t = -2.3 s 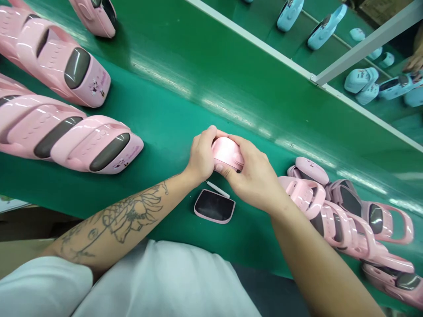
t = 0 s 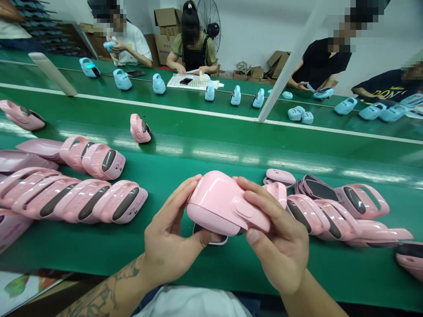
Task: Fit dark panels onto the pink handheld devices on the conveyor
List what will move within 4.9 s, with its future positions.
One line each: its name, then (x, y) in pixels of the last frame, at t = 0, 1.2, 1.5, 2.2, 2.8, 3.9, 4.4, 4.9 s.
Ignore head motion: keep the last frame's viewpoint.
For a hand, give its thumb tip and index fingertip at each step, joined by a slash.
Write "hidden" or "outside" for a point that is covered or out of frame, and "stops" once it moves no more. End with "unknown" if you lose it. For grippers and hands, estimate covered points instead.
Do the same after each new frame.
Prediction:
pink handheld speaker: (225, 204) (211, 200) (214, 202) (206, 202) (222, 180) (244, 143) (255, 148) (255, 150)
left hand: (218, 230)/(196, 184) (186, 198)/(192, 183) (181, 196)/(198, 195) (162, 177)/(189, 187) (175, 169)/(202, 169) (194, 171)/(201, 172) (191, 208)/(201, 197) outside
right hand: (244, 228)/(245, 197) (216, 203)/(209, 184) (205, 207)/(210, 181) (200, 219)/(205, 184) (241, 170)/(217, 167) (223, 145)/(241, 142) (225, 159)/(245, 151) (218, 164)/(228, 156)

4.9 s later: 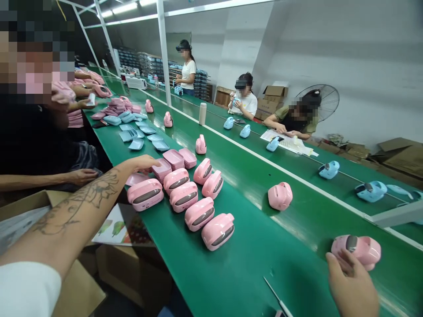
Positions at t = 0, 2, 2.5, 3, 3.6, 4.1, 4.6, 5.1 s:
pink handheld speaker: (356, 251) outside stops
pink handheld speaker: (280, 195) (280, 195) (280, 195) (280, 195) (280, 195) (280, 195) (354, 236) (328, 244)
stack of pink panels: (161, 167) hidden hidden (297, 268) (317, 272) (316, 266) (320, 270) (320, 270)
right hand: (327, 252)/(336, 246) (327, 271)/(321, 263) (334, 279)/(326, 264) outside outside outside outside outside

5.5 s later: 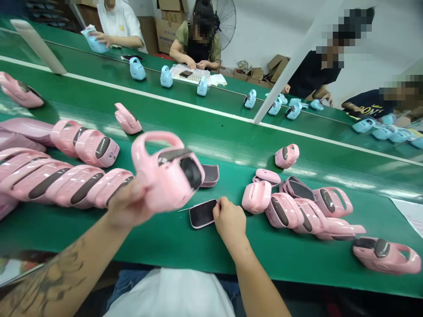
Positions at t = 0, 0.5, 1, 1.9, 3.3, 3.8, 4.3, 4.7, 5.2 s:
pink handheld speaker: (169, 174) (174, 216) (181, 215) (175, 193) hidden (197, 209) (168, 214) (175, 210) (171, 212)
pink panel with cartoon print: hidden hidden hidden (194, 216) hidden (207, 213) (167, 212) (172, 211) (163, 211)
thin black mesh sheet: hidden hidden hidden hidden (287, 237) (250, 220) (208, 208) (234, 169) (195, 172)
left hand: (151, 179)/(170, 156) (142, 221)/(164, 203) (152, 216)/(169, 200) (147, 191)/(166, 185) unknown
right hand: (220, 203)/(218, 206) (195, 226)/(195, 226) (199, 224)/(195, 227) (215, 215)/(215, 224) (295, 251)/(289, 240) (255, 231)/(251, 227) (216, 218)/(211, 214) (242, 180)/(242, 173) (200, 176)/(204, 164)

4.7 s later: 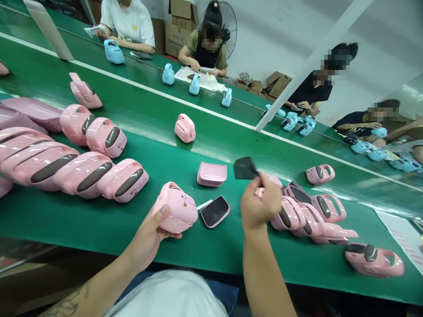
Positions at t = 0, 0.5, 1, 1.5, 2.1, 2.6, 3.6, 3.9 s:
pink handheld speaker: (175, 209) (166, 208) (170, 204) (168, 202) (168, 198) (170, 193) (171, 191) (165, 199)
pink handheld speaker: (185, 129) (185, 129) (185, 129) (185, 129) (185, 129) (185, 129) (185, 129) (209, 132)
pink panel with cartoon print: (182, 205) (173, 205) (176, 199) (174, 198) (175, 195) (176, 190) (176, 190) (169, 200)
thin black mesh sheet: (245, 168) (204, 169) (212, 167) (211, 167) (205, 175) (208, 171) (215, 171) (215, 171)
left hand: (170, 203)/(175, 194) (160, 203)/(163, 191) (163, 197)/(168, 189) (163, 196)/(166, 188) (164, 192)/(168, 187) (165, 186)/(170, 185) (160, 185)/(170, 180) (147, 196)/(169, 187)
right hand: (253, 178)/(253, 172) (210, 173)/(213, 162) (214, 184)/(204, 174) (210, 170)/(209, 165) (209, 182)/(204, 176) (211, 178)/(210, 170) (219, 151)/(217, 152) (214, 132)/(220, 134)

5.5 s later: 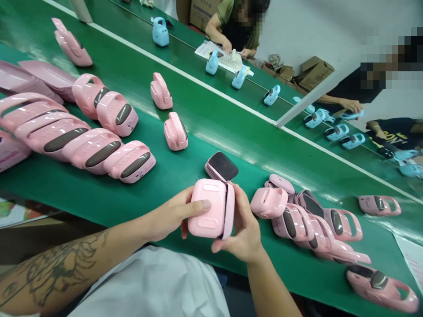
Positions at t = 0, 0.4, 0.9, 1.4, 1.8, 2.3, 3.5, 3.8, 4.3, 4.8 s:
pink handheld speaker: (208, 209) (209, 213) (209, 213) (208, 214) (206, 218) (208, 212) (207, 199) (212, 204) (213, 208) (220, 216)
pink panel with cartoon print: (229, 210) (223, 216) (218, 219) (217, 220) (215, 224) (215, 219) (213, 214) (205, 219) (206, 227) (212, 237)
left hand: (213, 201)/(217, 192) (217, 208)/(220, 191) (222, 220)/(216, 188) (222, 226)/(215, 190) (219, 228)/(216, 194) (225, 215)/(217, 192) (206, 240)/(205, 170) (207, 220)/(203, 178) (208, 223)/(207, 182) (208, 230)/(210, 185)

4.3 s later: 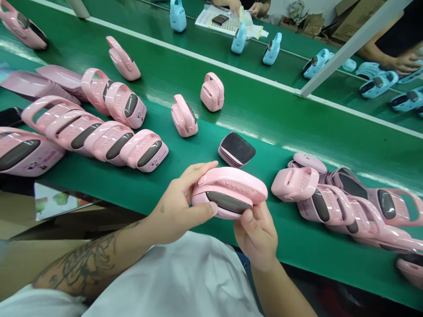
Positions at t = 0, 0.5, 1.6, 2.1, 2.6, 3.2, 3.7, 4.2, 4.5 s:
pink handheld speaker: (228, 192) (236, 199) (234, 202) (229, 205) (221, 214) (224, 217) (226, 216) (228, 213) (230, 211)
pink panel with cartoon print: (221, 211) (228, 221) (218, 209) (214, 215) (209, 221) (212, 226) (215, 224) (217, 221) (220, 219)
left hand: (222, 206)/(219, 165) (223, 214)/(222, 167) (224, 211)/(241, 180) (224, 220)/(235, 191) (217, 226)/(219, 193) (217, 235)/(228, 196) (216, 232)/(231, 196) (219, 229)/(235, 194) (222, 227)/(236, 193)
right hand: (243, 211)/(241, 177) (248, 220)/(251, 184) (239, 228)/(265, 192) (227, 227)/(246, 195) (220, 232)/(239, 227) (222, 234)/(237, 232) (216, 230)/(242, 234) (217, 230)/(243, 236) (220, 227)/(245, 234)

